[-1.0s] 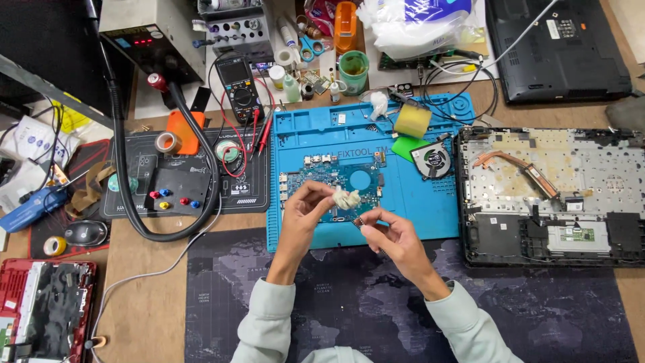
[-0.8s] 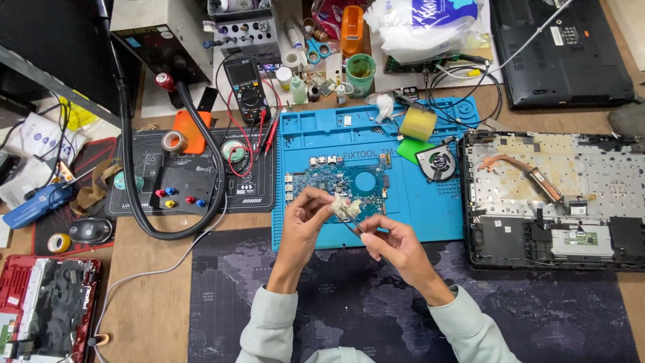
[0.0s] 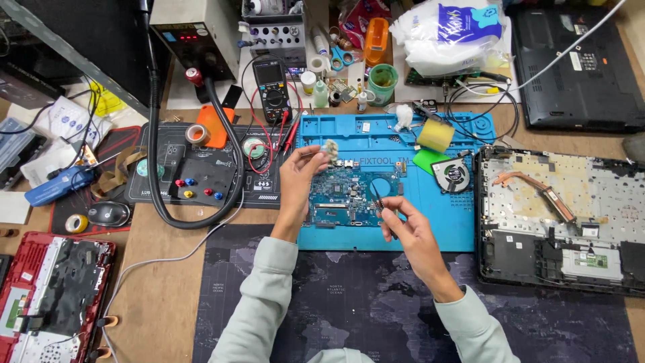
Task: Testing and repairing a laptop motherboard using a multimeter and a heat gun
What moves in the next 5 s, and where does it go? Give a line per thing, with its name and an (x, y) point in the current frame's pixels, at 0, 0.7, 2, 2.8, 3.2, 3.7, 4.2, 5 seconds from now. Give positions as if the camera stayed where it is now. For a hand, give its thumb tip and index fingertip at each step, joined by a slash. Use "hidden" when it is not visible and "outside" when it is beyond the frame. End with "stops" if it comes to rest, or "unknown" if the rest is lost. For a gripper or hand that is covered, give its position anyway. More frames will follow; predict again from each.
metal tweezers: (379, 200) (260, 150) (294, 182) (359, 207) (351, 219) (429, 189) (428, 176) (382, 179)
black hot air gun with hose: (151, 58) (151, 58) (165, 70) (341, 207) (335, 216) (310, 213) (254, 225) (212, 231)
blue laptop motherboard: (353, 194) (353, 194) (353, 194) (353, 194) (353, 194) (353, 194) (352, 198) (312, 198)
left hand: (323, 154)/(319, 146) (192, 90)/(195, 105) (150, 113)/(131, 98) (311, 210)/(326, 204) (325, 219)/(332, 206) (299, 196)/(297, 189) (252, 210)/(247, 206) (162, 233)/(161, 202)
right hand: (388, 212)/(376, 206) (254, 152)/(251, 154) (294, 197)/(282, 199) (351, 216)/(356, 195) (338, 224)/(341, 205) (410, 191)/(407, 188) (398, 189)/(411, 180) (364, 187)/(367, 185)

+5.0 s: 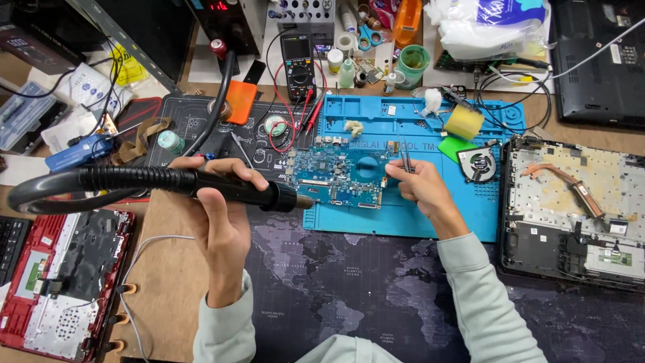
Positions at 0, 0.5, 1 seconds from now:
metal tweezers: (406, 161) (412, 176) (432, 186)
black hot air gun with hose: (252, 193) (299, 187) (317, 181)
left hand: (202, 191)/(199, 162) (282, 177)/(269, 147) (311, 165)/(303, 146)
right hand: (388, 169)/(390, 167) (413, 180)/(404, 173) (422, 194)/(416, 176)

